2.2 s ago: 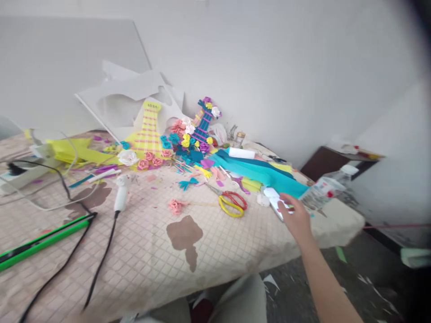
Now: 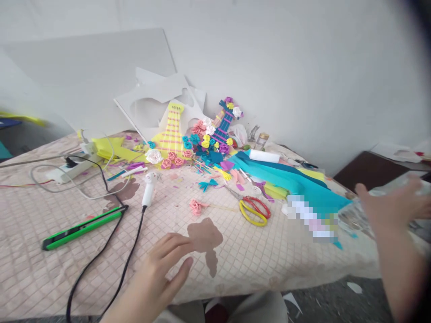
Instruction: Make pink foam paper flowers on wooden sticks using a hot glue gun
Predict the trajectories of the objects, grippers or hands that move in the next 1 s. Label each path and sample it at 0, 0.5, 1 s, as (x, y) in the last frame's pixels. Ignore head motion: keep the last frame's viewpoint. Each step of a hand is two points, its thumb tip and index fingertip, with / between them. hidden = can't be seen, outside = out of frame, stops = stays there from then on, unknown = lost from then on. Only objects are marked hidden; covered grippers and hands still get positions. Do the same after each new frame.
clear plastic water bottle: (377, 203) (341, 210) (304, 216)
left hand: (186, 261)/(197, 254) (217, 230)/(222, 225) (252, 244)/(248, 211)

